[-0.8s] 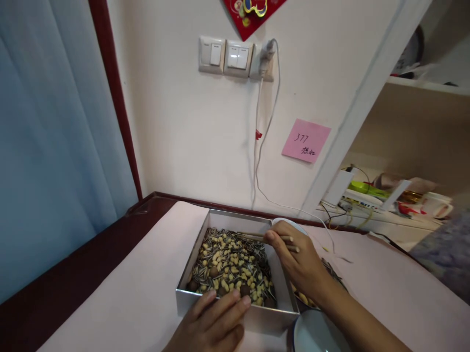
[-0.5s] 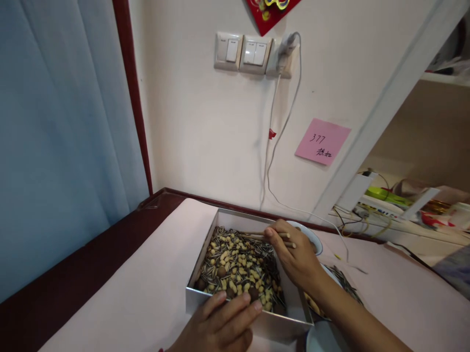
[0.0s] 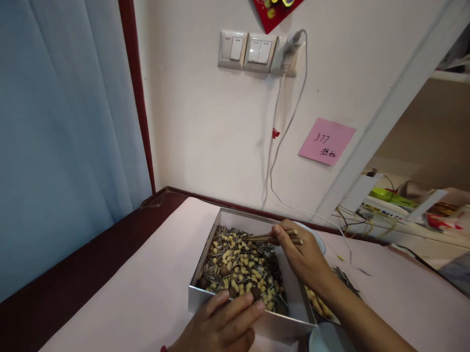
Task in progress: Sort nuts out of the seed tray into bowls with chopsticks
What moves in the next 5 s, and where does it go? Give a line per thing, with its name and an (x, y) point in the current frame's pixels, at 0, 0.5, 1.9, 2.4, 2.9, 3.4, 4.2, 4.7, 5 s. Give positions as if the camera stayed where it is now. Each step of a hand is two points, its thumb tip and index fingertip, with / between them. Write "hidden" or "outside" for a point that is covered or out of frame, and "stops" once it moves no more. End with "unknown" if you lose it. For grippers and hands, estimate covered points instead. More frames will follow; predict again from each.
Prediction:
pair of wooden chopsticks: (275, 237) (275, 234) outside (346, 286) (290, 255) (294, 254) outside (453, 314) (315, 291)
left hand: (251, 333)/(256, 331) (251, 333)/(256, 332) (255, 342)/(259, 332) (255, 340)/(258, 333) (252, 336)/(254, 332) (252, 336)/(255, 329) (256, 343)/(260, 328) (256, 340)/(259, 331) (255, 337)/(255, 334)
right hand: (274, 225)/(275, 241) (276, 225)/(274, 238) outside (353, 279)/(340, 292) (293, 244)/(297, 262) (293, 245)/(295, 261) outside outside/(459, 311) (324, 285)/(309, 297)

